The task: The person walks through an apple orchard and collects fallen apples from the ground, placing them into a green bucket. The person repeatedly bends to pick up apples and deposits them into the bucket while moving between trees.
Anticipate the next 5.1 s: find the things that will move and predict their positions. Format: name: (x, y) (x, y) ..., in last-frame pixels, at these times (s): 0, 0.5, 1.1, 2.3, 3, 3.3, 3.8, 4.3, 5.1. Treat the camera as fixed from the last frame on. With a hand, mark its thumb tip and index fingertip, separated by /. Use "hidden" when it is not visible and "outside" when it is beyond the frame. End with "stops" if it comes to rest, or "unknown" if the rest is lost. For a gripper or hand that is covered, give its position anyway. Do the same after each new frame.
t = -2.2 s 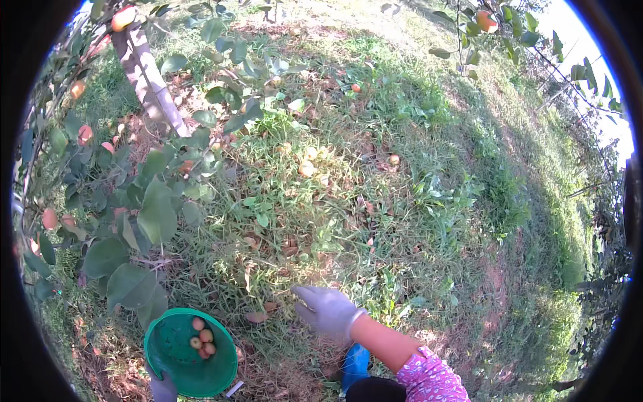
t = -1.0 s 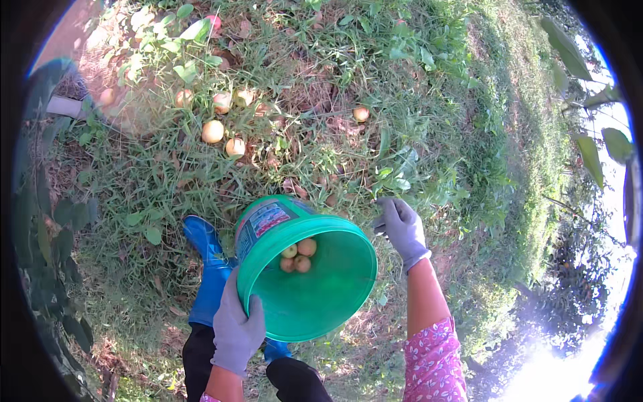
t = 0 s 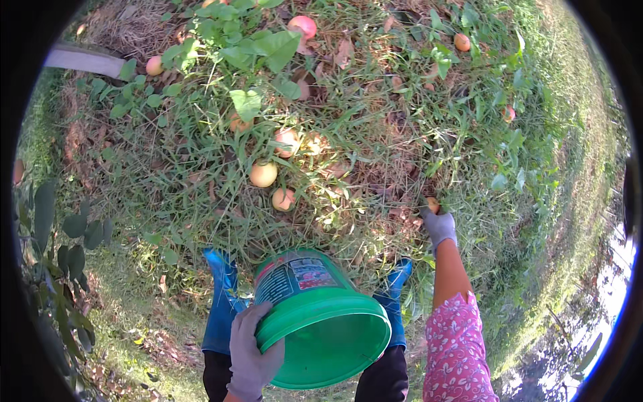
green plastic bucket: (320, 320) (305, 326) (283, 319) stops
yellow-orange apple: (431, 205) (290, 348) hidden hidden hidden hidden hidden hidden hidden
yellow apple with red blush: (263, 174) (263, 174) (273, 188) hidden hidden hidden hidden hidden hidden
peach-colored apple: (287, 142) (287, 142) (287, 142) (292, 149) (258, 250) (241, 287) (239, 308) (256, 324) (240, 320)
small red-yellow apple: (283, 199) (283, 199) (283, 199) (283, 199) (283, 199) (282, 201) (291, 212) (282, 227) (229, 278)
left hand: (276, 330)/(261, 305) (277, 321)/(261, 295) (265, 315)/(259, 286) (208, 275)/(229, 263) (221, 275)/(235, 255) (214, 278)/(238, 263) (208, 283)/(236, 288) (236, 281)/(257, 266) (200, 278)/(243, 265)
right hand: (421, 210)/(429, 209) (358, 305)/(353, 277) (267, 203)/(284, 177) (287, 161)/(295, 128) (278, 234)/(263, 224) (284, 223)/(284, 200) (292, 206)/(281, 203) (292, 209)/(275, 242) (313, 166)/(317, 134)

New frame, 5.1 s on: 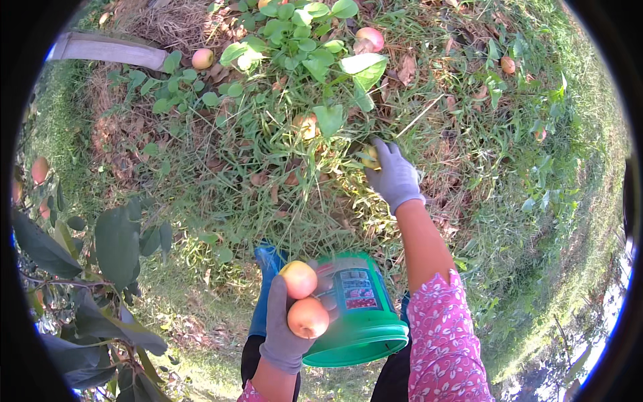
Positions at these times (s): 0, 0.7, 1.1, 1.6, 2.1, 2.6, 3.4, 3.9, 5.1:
green plastic bucket: (354, 312) (354, 312) (354, 312) (354, 312) (354, 312) (354, 312) (354, 312) (354, 312) (366, 303)
peach-colored apple: (307, 318) (308, 322) (305, 320) (293, 321) (273, 317) (273, 316) (252, 305) (248, 294) (244, 310)
small red-yellow apple: (297, 279) (297, 283) (289, 282) (270, 286) (246, 282) (244, 285) (231, 270) (228, 259) (219, 273)
pink-yellow apple: (370, 157) (380, 224) (343, 250) (309, 283) (285, 279) (281, 276) (266, 263) (261, 250) (249, 264)
yellow apple: (305, 127) (305, 127) (305, 127) (305, 127) (325, 142) (354, 232) (295, 302) (289, 288) (283, 300)
left hand: (269, 279)/(308, 266) (263, 282)/(309, 268) (256, 282)/(303, 265) (240, 277)/(289, 265) (232, 276)/(263, 267) (231, 286)/(260, 266) (230, 269)/(251, 264) (223, 261)/(251, 245) (228, 280)/(251, 265)
right hand: (371, 173)/(376, 142) (411, 209)/(353, 219) (355, 280)/(331, 220) (307, 158)/(310, 153) (321, 148)/(330, 121) (380, 216)/(329, 214) (404, 54)/(403, 43) (366, 95)/(382, 80) (416, 303)/(415, 277)

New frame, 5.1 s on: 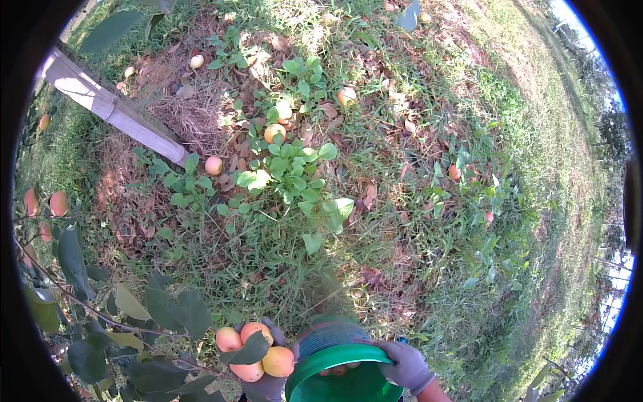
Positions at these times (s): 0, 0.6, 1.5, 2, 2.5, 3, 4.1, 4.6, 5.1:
green plastic bucket: (340, 366) (439, 155) (416, 24) stops
peach-colored apple: (247, 368) (257, 360) (224, 248) (256, 228) (400, 140) (390, 144) (390, 137) (389, 155) (367, 201)
small red-yellow apple: (229, 340) (238, 327) (208, 225) (242, 198) (384, 112) (372, 113) (370, 110) (364, 126) (338, 174)
pink-yellow apple: (256, 335) (273, 326) (237, 231) (264, 201) (392, 126) (386, 128) (386, 124) (386, 134) (367, 170)
yellow apple: (278, 362) (295, 360) (254, 260) (280, 229) (410, 153) (405, 157) (408, 148) (416, 154) (400, 187)
speckled red-yellow apple: (488, 216) (488, 216) (488, 216) (495, 249) (496, 211) (492, 163) hidden (474, 116) hidden
red-orange apple: (454, 172) (454, 172) (454, 172) (454, 172) (454, 172) (454, 172) (452, 180) (474, 73) hidden
left hand: (235, 345)/(253, 337) (251, 324)/(257, 314) (257, 219)/(239, 207) (279, 212)/(262, 190) (405, 147)/(383, 111) (372, 114)/(376, 109) (367, 107)/(377, 116) (359, 123)/(376, 123) (331, 175)/(352, 159)
right hand: (379, 366)/(376, 348) (472, 207)/(465, 197) (449, 56)/(439, 58) (491, 241)/(492, 243) (492, 206)/(501, 199) (497, 158)/(504, 139) (450, 189)/(454, 181) (486, 73)/(460, 81) (389, 90)/(383, 92)

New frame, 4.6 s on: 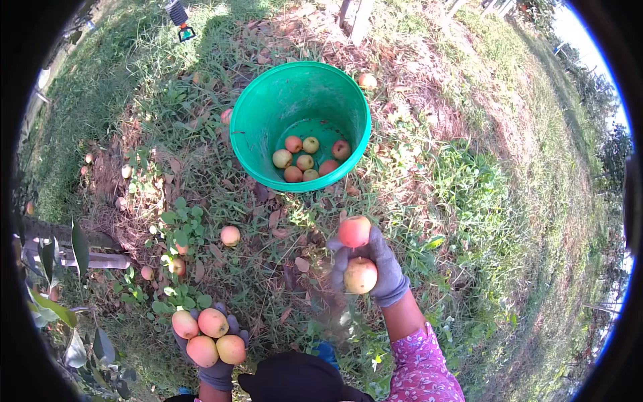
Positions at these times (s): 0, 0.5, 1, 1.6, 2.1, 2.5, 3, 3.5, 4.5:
peach-colored apple: (202, 351) (212, 360) (209, 364) (182, 322) (175, 194) (148, 138) (156, 105) (176, 82) (174, 68)
small red-yellow apple: (185, 324) (195, 337) (189, 344) (160, 298) (157, 174) (137, 133) (147, 105) (166, 84) (158, 81)
pink-yellow apple: (213, 323) (213, 334) (206, 336) (177, 288) (176, 156) (146, 114) (155, 90) hidden hidden
yellow apple: (231, 349) (238, 357) (232, 357) (212, 309) (208, 183) (171, 125) (173, 97) (190, 78) hidden
speckled red-yellow apple: (360, 275) hidden hidden (279, 258) (272, 207) (223, 200) (250, 226) (251, 229) hidden
red and yellow apple: (230, 235) (230, 235) (233, 236) (259, 220) hidden hidden hidden hidden hidden
left hand: (181, 321)/(204, 312) (184, 338)/(203, 324) (180, 341)/(194, 328) (150, 301)/(169, 279) (138, 173)/(158, 154) (122, 134)/(132, 127) (140, 102)/(146, 98) (158, 81)/(169, 76) (174, 67)/(165, 60)
right hand: (378, 228)/(332, 241) (242, 253)/(250, 241) (234, 242)/(240, 224) (279, 227)/(255, 199) (268, 152)/(247, 149) (203, 165)/(205, 164) (236, 203)/(245, 206) (240, 211)/(254, 210) (192, 150)/(199, 139)

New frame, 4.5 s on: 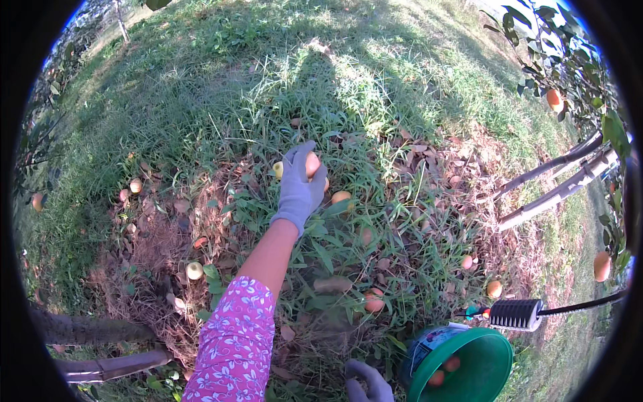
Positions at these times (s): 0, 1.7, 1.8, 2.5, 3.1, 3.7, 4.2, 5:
peach-colored apple: (310, 164) (318, 184) stops
large yellow-pink apple: (342, 201) (327, 213) (327, 213) (339, 228) (339, 200) stops
rosy apple: (374, 299) (374, 299) (374, 299) (374, 299) (374, 299) (370, 297) (348, 296) (330, 239)
left hand: (315, 170)/(304, 146) (311, 208)/(335, 208) (307, 207)/(336, 209) (319, 224)/(346, 220) (327, 204)/(338, 207) (370, 313)/(369, 284) (334, 285)/(351, 280) (311, 225)/(338, 233)
right hand: (352, 379)/(358, 360) outside outside outside stops

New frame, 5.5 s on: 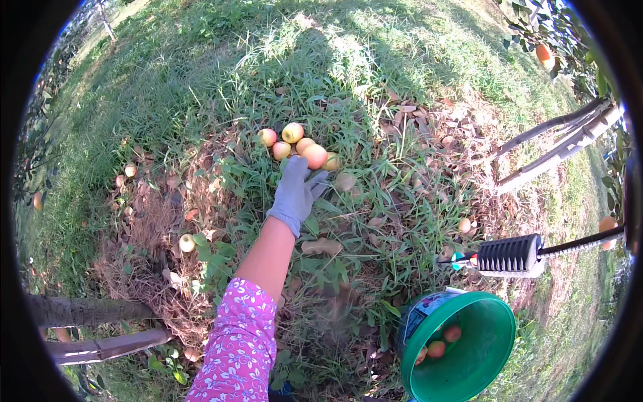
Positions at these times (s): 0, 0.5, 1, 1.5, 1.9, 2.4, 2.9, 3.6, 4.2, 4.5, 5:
rosy apple: (314, 156) (302, 184) stops
orange-pink apple: hidden hidden (221, 374) (217, 364) (218, 372) hidden hidden (232, 376) (245, 225) (259, 165) (259, 169)
red-blushed apple: hidden (248, 371) (248, 371) (248, 371) (248, 371) (255, 367) (244, 363) (240, 350) (269, 170) (275, 185) (275, 185)
left hand: (304, 159)/(306, 156) (229, 382)/(233, 388) (238, 377)/(219, 356) (200, 364)/(218, 343) (201, 349)/(214, 359) (263, 371)/(250, 358) (253, 374)/(236, 348) (224, 354)/(246, 320) (252, 147)/(251, 148) (259, 167)/(263, 161) (182, 361)/(185, 361)
right hand: outside/(370, 399) outside/(361, 389) outside/(357, 387) outside/(353, 383) outside/(352, 385) outside/(352, 386) outside/(353, 386) outside/(351, 386) outside/(356, 395) outside/(359, 392) (360, 394)/(351, 379)

